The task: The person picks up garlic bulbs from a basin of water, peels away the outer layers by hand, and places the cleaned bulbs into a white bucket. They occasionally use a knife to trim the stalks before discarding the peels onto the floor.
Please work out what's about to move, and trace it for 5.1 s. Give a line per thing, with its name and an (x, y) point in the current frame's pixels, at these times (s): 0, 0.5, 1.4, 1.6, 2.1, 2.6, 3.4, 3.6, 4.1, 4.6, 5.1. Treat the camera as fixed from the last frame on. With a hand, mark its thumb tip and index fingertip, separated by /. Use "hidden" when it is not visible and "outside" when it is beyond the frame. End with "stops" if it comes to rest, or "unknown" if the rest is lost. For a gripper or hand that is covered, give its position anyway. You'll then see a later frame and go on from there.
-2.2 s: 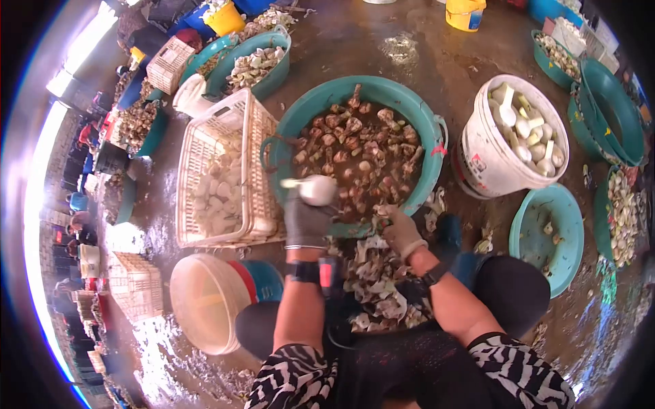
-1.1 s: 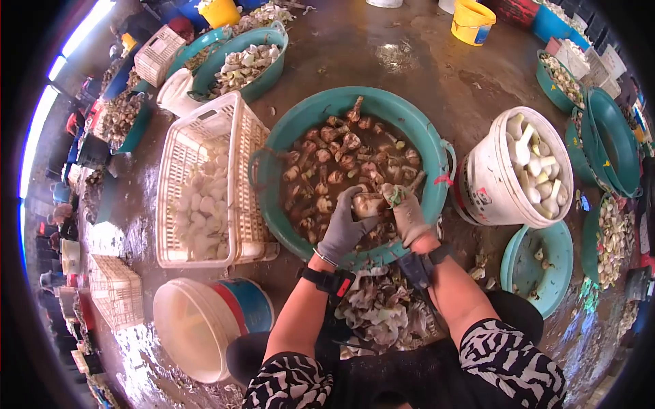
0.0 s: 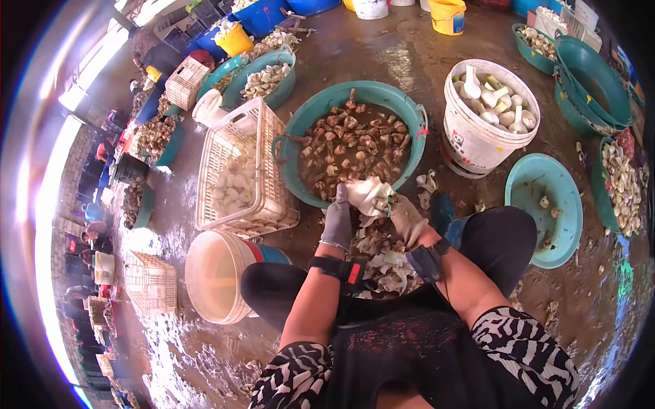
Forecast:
garlic bulb with pale stalk: (362, 194) (358, 209) hidden hidden hidden hidden hidden hidden hidden hidden hidden
pinkish garlic bulb: hidden hidden hidden hidden (373, 178) (368, 203) (371, 204) (351, 201) hidden hidden hidden
purple-tinged garlic bulb with stalk: hidden hidden hidden hidden hidden hidden hidden hidden hidden (362, 188) (367, 200)
left hand: (351, 186)/(360, 191) (350, 190)/(359, 191) (302, 127)/(309, 130) (378, 142)/(363, 139) (373, 176)/(370, 170) (379, 214)/(366, 187) (369, 197)/(364, 196) (335, 184)/(344, 188) (357, 175)/(347, 172) (362, 183)/(360, 184) (379, 210)/(365, 185)
right hand: (376, 204)/(370, 200) (393, 218)/(394, 215) (379, 210)/(374, 204) (379, 210)/(374, 205) (382, 189)/(383, 177) (376, 195)/(371, 197) (377, 215)/(370, 209) (378, 225)/(375, 216) (370, 216)/(368, 204) (375, 197)/(372, 179) (377, 191)/(371, 192)

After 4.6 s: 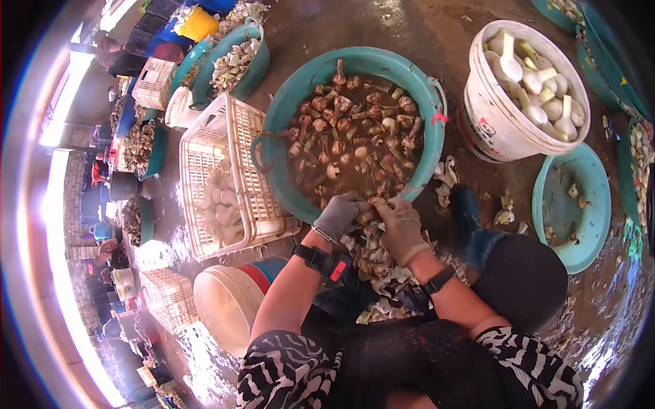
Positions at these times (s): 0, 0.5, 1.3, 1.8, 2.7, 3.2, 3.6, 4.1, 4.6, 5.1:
purple-tinged garlic bulb with stalk: (367, 213) (376, 245) (378, 251) (371, 262) (315, 216) (347, 225) (353, 234) (360, 242) (357, 239) (360, 226)
small knife with green-wrapped handle: hidden (396, 235) (400, 249) hidden hidden (373, 226) (377, 242) (383, 250) (382, 246) (382, 236)
left hand: (367, 206)/(364, 202) (393, 260)/(372, 227) (361, 242)/(374, 250) (351, 251)/(378, 244) (292, 208)/(317, 200) (347, 212)/(353, 205) (353, 224)/(359, 222) (359, 240)/(363, 221) (357, 236)/(363, 217) (352, 220)/(360, 207)
right hand: (385, 225)/(380, 203) (388, 231)/(381, 231) (398, 254)/(386, 242) (385, 279)/(377, 268) (389, 257)/(388, 249) (364, 219)/(361, 226) (372, 239)/(369, 239) (377, 248)/(377, 250) (373, 247)/(374, 242) (379, 231)/(380, 227)

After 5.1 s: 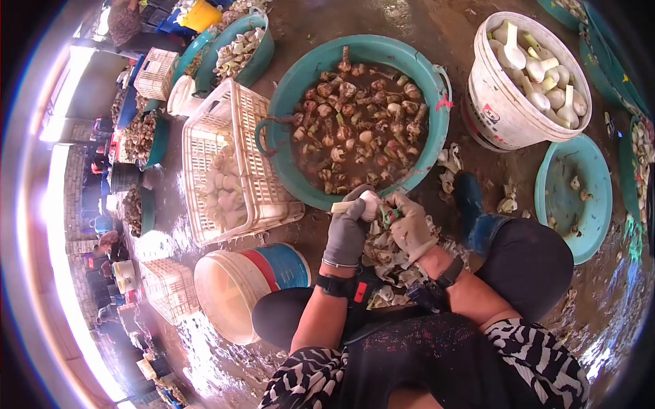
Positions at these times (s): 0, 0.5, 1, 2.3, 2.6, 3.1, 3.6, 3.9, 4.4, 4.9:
purple-tinged garlic bulb with stalk: (366, 206) (326, 203) (346, 212) hidden hidden hidden hidden hidden hidden hidden
large garlic bulb with thick stalk: hidden hidden hidden (348, 167) (368, 208) (377, 223) (367, 212) (371, 208) (367, 215) (368, 214)
small knife with green-wrapped handle: (388, 216) (382, 215) (381, 223) hidden hidden (400, 229) (400, 223) (401, 217) (402, 227) (404, 238)
left hand: (359, 199)/(366, 187) (315, 195)/(325, 181) (331, 202)/(344, 195) (343, 170)/(334, 165) (373, 215)/(365, 201) (391, 253)/(370, 224) (358, 232)/(374, 224) (365, 221)/(359, 213) (348, 219)/(363, 208) (362, 223)/(371, 216)
right hand: (385, 211)/(386, 207) (370, 213)/(368, 212) (376, 224)/(377, 224) (377, 221)/(374, 204) (377, 220)/(376, 201) (386, 228)/(382, 231) (396, 229)/(386, 227) (394, 222)/(387, 217) (399, 246)/(399, 241) (393, 234)/(393, 228)

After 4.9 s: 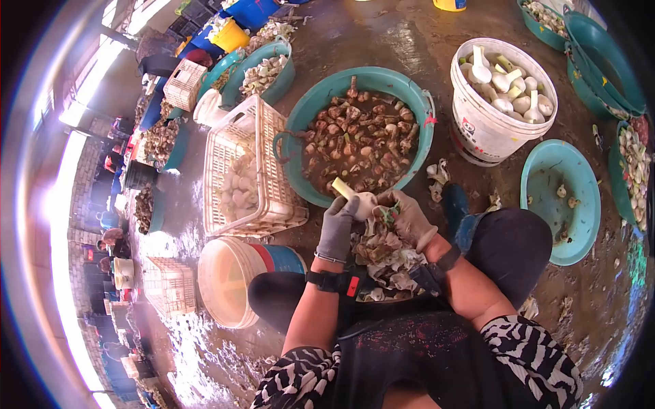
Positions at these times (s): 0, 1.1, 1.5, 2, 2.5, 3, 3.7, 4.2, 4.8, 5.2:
large garlic bulb with thick stalk: (361, 206) (365, 211) (363, 210) (387, 165) (502, 104) stops
round garlic bulb with thin stalk: hidden hidden hidden hidden hidden hidden (378, 172) (381, 200) (373, 218) (375, 212)
small knife with green-wrapped handle: (386, 213) (390, 215) (394, 207) (393, 205) (393, 203) (392, 196) (392, 200) (391, 204) (391, 215) (396, 212)
left hand: (352, 198)/(361, 195) (358, 206)/(363, 194) (348, 199)/(362, 190) (399, 151)/(398, 144) (392, 89)/(393, 86) (374, 168)/(371, 161) (367, 178)/(369, 167) (385, 218)/(376, 197) (376, 219)/(375, 211) (361, 202)/(381, 207)
right hand: (376, 207)/(378, 205) (382, 211)/(381, 216) (385, 209)/(383, 213) (388, 214)/(385, 207) (393, 210)/(393, 198) (392, 197)/(389, 186) (384, 175)/(378, 167) (382, 199)/(380, 198) (383, 220)/(375, 212) (386, 209)/(380, 204)

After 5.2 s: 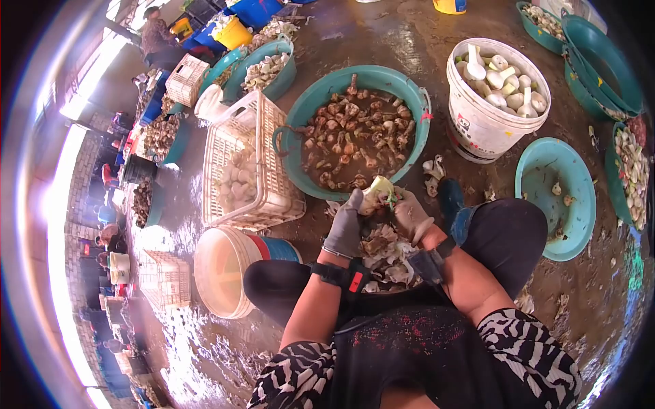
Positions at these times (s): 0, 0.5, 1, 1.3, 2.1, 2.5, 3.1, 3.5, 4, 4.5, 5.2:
round garlic bulb with thin stalk: (370, 199) (359, 206) (342, 184) (230, 134) hidden hidden hidden hidden hidden hidden hidden
small garlic bulb: hidden hidden hidden hidden (372, 185) (369, 197) (373, 197) (366, 193) (323, 168) hidden hidden
small knife with green-wrapped handle: (391, 200) hidden hidden hidden hidden hidden hidden (386, 197) hidden hidden (389, 186)
left hand: (357, 189)/(376, 195) (364, 197)/(369, 193) (318, 174)/(334, 170) (299, 139)/(307, 139) (376, 192)/(370, 177) (374, 203)/(369, 190) (361, 188)/(358, 188) (367, 185)/(374, 187) (303, 160)/(320, 157) (363, 142)/(360, 142) (361, 160)/(353, 155)
right hand: (381, 197)/(376, 192) (381, 203)/(377, 209) (387, 217)/(388, 211) (376, 202)/(371, 195) (384, 178)/(377, 182) (379, 215)/(372, 203) (382, 196)/(376, 194) (376, 211)/(373, 204) (376, 221)/(373, 211) (377, 197)/(375, 189) (386, 191)/(385, 183)

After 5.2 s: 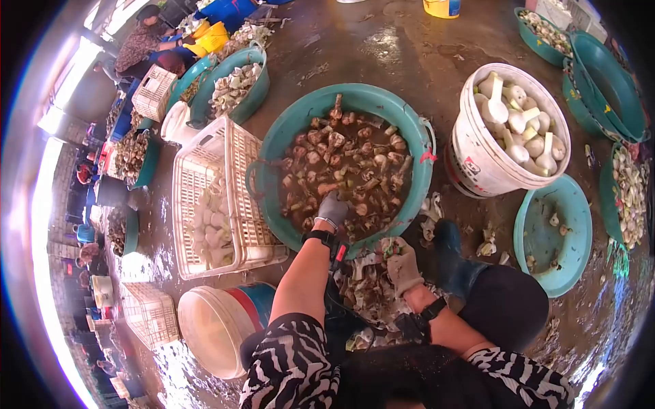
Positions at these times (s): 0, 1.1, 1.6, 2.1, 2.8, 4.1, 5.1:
garlic bulb with greenish stalk: hidden (376, 243) (362, 264) (369, 272) (194, 227) hidden hidden
small knife with green-wrapped handle: (388, 249) (397, 241) (391, 266) (393, 275) hidden hidden (389, 255)
left hand: (350, 203)/(339, 195) (383, 259)/(371, 227) (363, 265)/(367, 256) (370, 271)/(365, 260) (189, 230)/(215, 214) (357, 211)/(344, 208) (375, 273)/(368, 244)
right hand: (384, 255)/(384, 247) (390, 243)/(382, 238) (380, 270)/(373, 268) (379, 279)/(373, 275) (374, 287)/(372, 269) (370, 263)/(364, 253) (382, 247)/(373, 250)

